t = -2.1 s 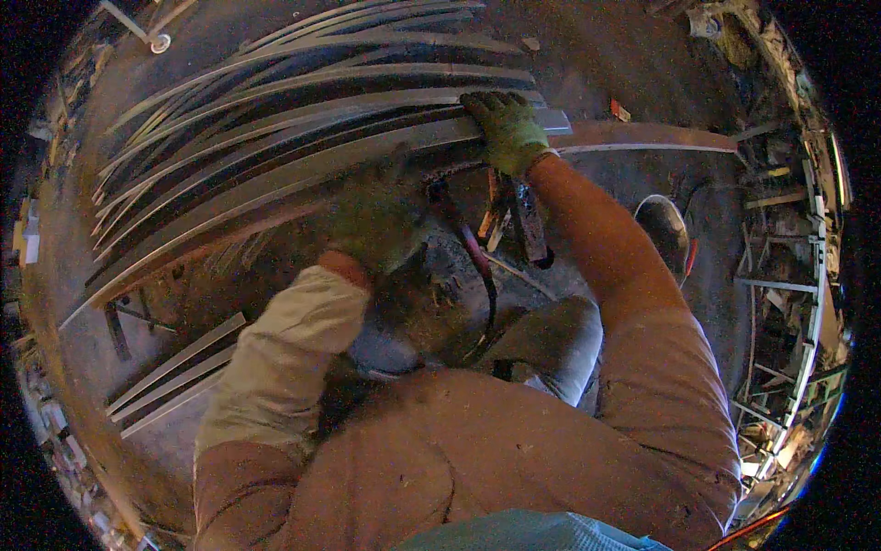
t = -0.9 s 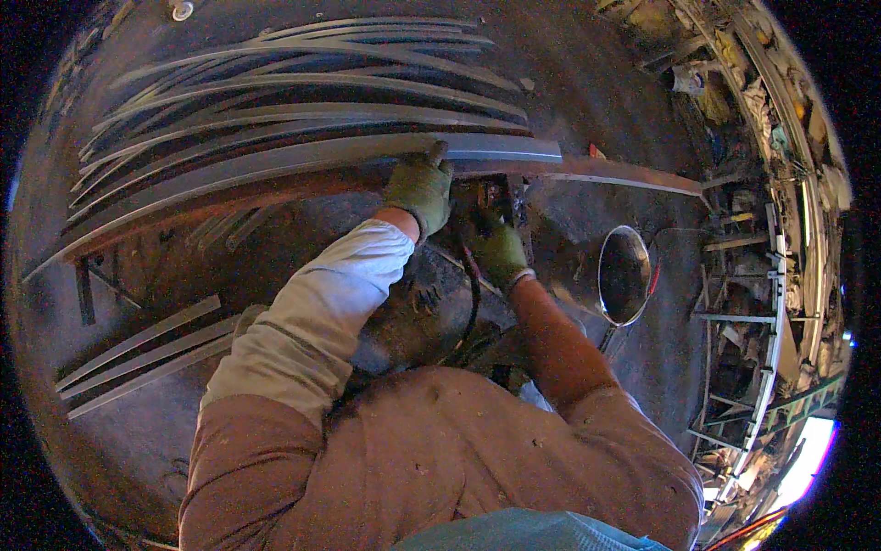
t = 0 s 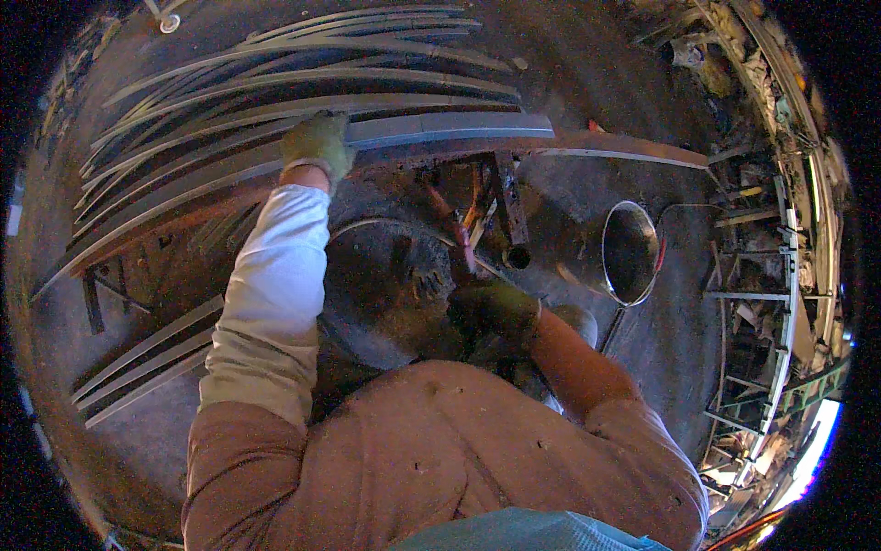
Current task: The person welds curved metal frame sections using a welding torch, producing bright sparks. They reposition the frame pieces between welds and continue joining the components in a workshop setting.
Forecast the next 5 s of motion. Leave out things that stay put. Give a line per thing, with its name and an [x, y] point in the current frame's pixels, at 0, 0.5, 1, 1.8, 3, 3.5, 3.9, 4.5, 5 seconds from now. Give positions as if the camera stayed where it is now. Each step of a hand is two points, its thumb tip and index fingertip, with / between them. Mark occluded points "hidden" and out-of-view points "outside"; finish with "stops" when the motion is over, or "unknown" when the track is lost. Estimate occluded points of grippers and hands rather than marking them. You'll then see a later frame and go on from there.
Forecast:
red-handled welding torch: [464, 259] [516, 134] [510, 104] [448, 120] [477, 95] [481, 113] [500, 121] [534, 132] [549, 128]
long gray metal channel: [237, 167] [221, 168] [210, 170] [211, 181] [241, 161] [243, 160] [198, 183] stops
short gray metal channel: [489, 125] [489, 125] [489, 125] [489, 125] [489, 125] [489, 125] [441, 122] [466, 144] [466, 167]
left hand: [346, 144]/[343, 116] [297, 145]/[297, 122] [257, 177]/[233, 141] [200, 191]/[184, 162] [385, 202]/[378, 162] [368, 195]/[366, 156] [356, 173]/[361, 132] [392, 188]/[396, 159] [420, 201]/[417, 180]
right hand: [458, 302]/[456, 304] [499, 145]/[479, 146] [490, 133]/[492, 130] [440, 148]/[453, 120] [481, 136]/[472, 124] [494, 157]/[489, 138] [503, 159]/[500, 138] [519, 160]/[515, 144] [543, 146]/[527, 147]

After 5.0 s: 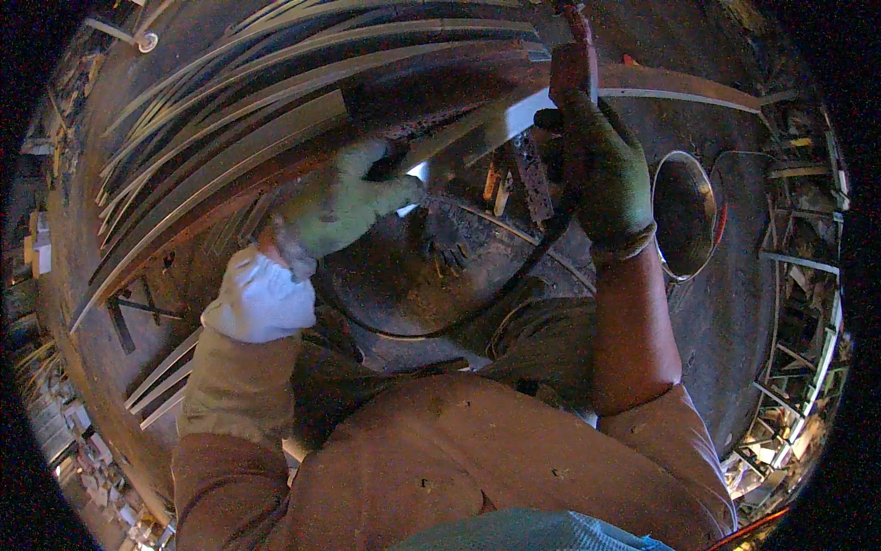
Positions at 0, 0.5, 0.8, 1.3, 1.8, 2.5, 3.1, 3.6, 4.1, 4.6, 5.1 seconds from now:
red-handled welding torch: [574, 74] [640, 114] [635, 126] [605, 77] [578, 78] [546, 121] [506, 131] [570, 133] [461, 189] [388, 304] [588, 208]
short gray metal channel: [475, 135] [375, 206] [371, 196] [340, 223] [258, 289] [288, 230] [290, 248] stops
short gray metal channel: [255, 220] [255, 220] [255, 220] [255, 220] [255, 220] [255, 220] [262, 230] [266, 232] [173, 380] [373, 477] [509, 316]
left hand: [416, 189]/[415, 159] [276, 188]/[292, 162] [280, 192]/[288, 166] [340, 205]/[330, 184] [237, 308]/[236, 303] [275, 244]/[274, 243] [274, 236]/[273, 234] [260, 233]/[256, 230] [184, 308]/[181, 305] [350, 366]/[360, 363] [435, 328]/[418, 266]
right hand: [573, 99]/[553, 101] [655, 97]/[639, 98] [647, 110]/[646, 112] [598, 85]/[588, 78] [586, 98]/[567, 84] [543, 150]/[543, 119] [498, 164]/[507, 150] [569, 188]/[572, 170] [454, 261]/[453, 179] [367, 370]/[373, 256] [537, 233]/[541, 202]

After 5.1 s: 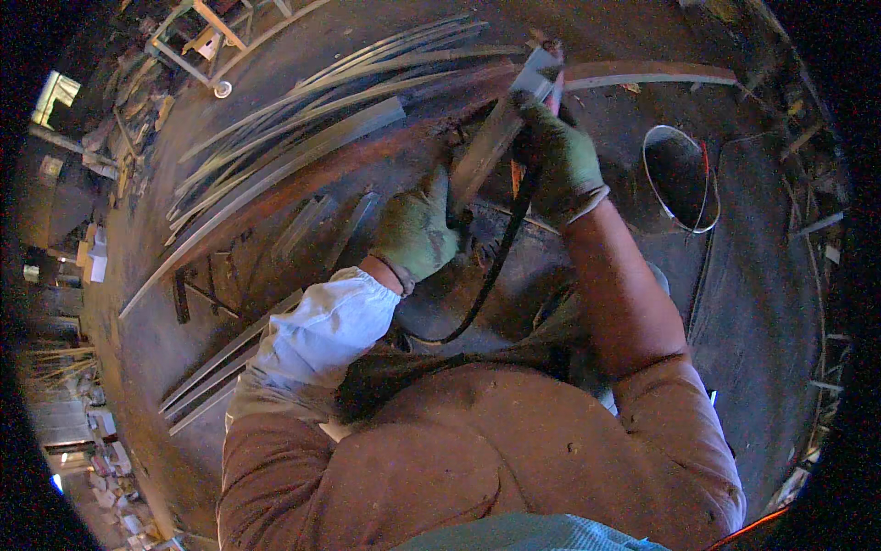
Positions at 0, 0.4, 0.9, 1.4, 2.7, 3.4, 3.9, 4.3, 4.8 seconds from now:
red-handled welding torch: [549, 99] [639, 74] [619, 67] [611, 67] [538, 101] [469, 73] [465, 77] [444, 87] [446, 89]
long gray metal channel: [255, 178] [255, 178] [255, 178] [255, 178] [255, 178] [276, 178] [293, 181] stops
short gray metal channel: [498, 131] [446, 136] [462, 88] [476, 80] [454, 86] [454, 86] [451, 100] stops
left hand: [465, 220]/[446, 155] [411, 193]/[401, 160] [414, 117]/[404, 102] [421, 107]/[412, 85] [312, 208]/[298, 195] [271, 195]/[255, 178] [271, 201]/[260, 193] [269, 214]/[261, 201] [271, 204]/[262, 194]
right hand: [520, 120]/[521, 107] [623, 71]/[606, 73] [589, 98]/[591, 78] [607, 75]/[590, 77] [528, 105]/[519, 118] [460, 98]/[465, 89] [460, 98]/[464, 98] [439, 111]/[446, 105] [439, 110]/[445, 106]

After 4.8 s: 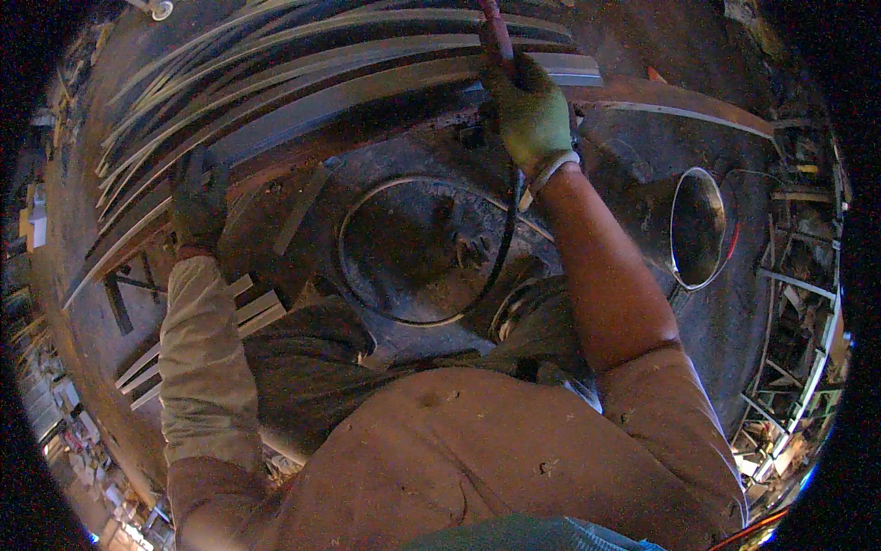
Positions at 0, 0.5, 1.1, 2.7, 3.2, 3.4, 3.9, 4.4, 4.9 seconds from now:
red-handled welding torch: [497, 47] [495, 42] [500, 46] [528, 56] [535, 61] [457, 95] [293, 173] [265, 163] [505, 59]
long gray metal channel: [248, 138] [235, 141] [256, 128] [260, 117] [223, 155] [219, 165] [212, 166] [183, 180] [243, 143]
short gray metal channel: [501, 67] [518, 66] [520, 65] [505, 55] [507, 74] stops
left hand: [218, 164]/[206, 149] [393, 177]/[375, 136] [434, 159]/[431, 126] [434, 177]/[428, 138] [449, 172]/[451, 141] [461, 151]/[457, 119] [477, 152]/[474, 125] [496, 148]/[494, 124] [481, 149]/[479, 126]
right hand: [481, 74]/[487, 67] [480, 65]/[489, 59] [489, 84]/[494, 67] [515, 79]/[524, 76] [537, 107]/[526, 65] [495, 121]/[481, 97] [297, 190]/[307, 166] [251, 176]/[270, 153] [459, 75]/[455, 74]

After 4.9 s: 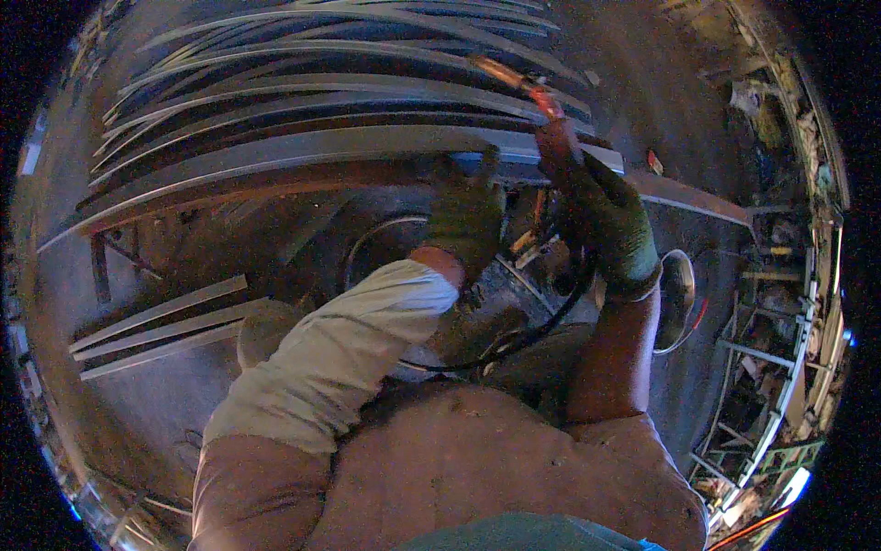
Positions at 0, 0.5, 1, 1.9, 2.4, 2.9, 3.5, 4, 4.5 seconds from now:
red-handled welding torch: [559, 149] [564, 179] [563, 180] [555, 190] [556, 187] [561, 191] [540, 158] [545, 149] [557, 146]
long gray metal channel: [282, 152] [304, 149] [310, 149] [314, 144] [319, 146] [324, 145] [295, 152] [301, 148] [303, 143]
left hand: [499, 210]/[500, 188] [472, 212]/[473, 189] [470, 221]/[468, 188] [459, 207]/[461, 169] [454, 193]/[450, 140] [453, 209]/[456, 164] [427, 228]/[435, 182] [426, 230]/[415, 183] [443, 227]/[424, 179]
right hand: [522, 157]/[508, 147] [571, 193]/[560, 183] [568, 190]/[554, 182] [559, 199]/[545, 196] [566, 208]/[556, 198] [567, 216]/[554, 195] [543, 204]/[540, 159] [550, 179]/[548, 158] [553, 174]/[548, 138]

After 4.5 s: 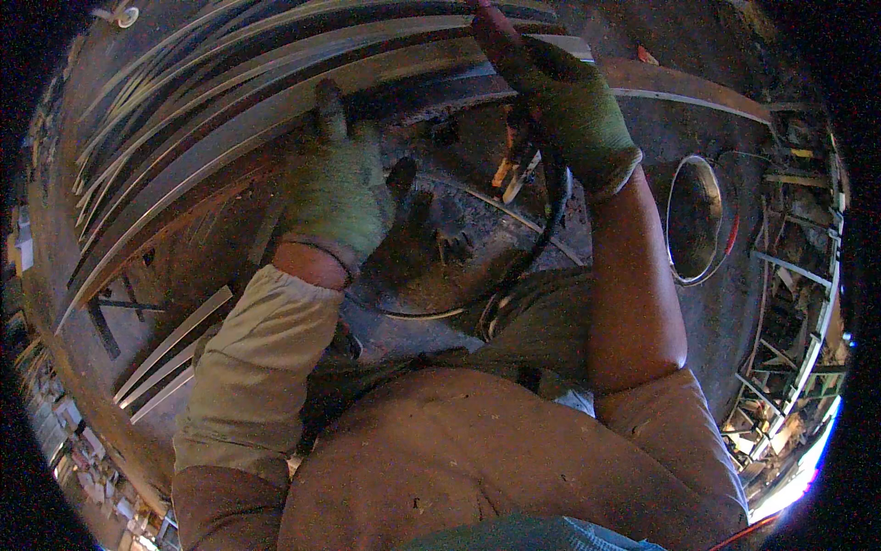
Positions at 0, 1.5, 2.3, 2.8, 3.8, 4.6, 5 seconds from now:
red-handled welding torch: [500, 41] [482, 37] [483, 104] [476, 109] [468, 107] [470, 111] [475, 105]
long gray metal channel: [218, 139] [201, 146] [217, 149] [216, 153] [211, 158] stops
short gray metal channel: [489, 50] [483, 50] [480, 65] stops
left hand: [396, 172]/[362, 126] [392, 177]/[363, 107] [409, 173]/[388, 118] [415, 180]/[388, 124] [413, 183]/[387, 124] stops
right hand: [506, 76]/[486, 36] [465, 82]/[465, 32] [500, 137]/[484, 115] [488, 144]/[464, 122] [487, 138]/[466, 110] [484, 145]/[465, 126] [503, 143]/[484, 113]

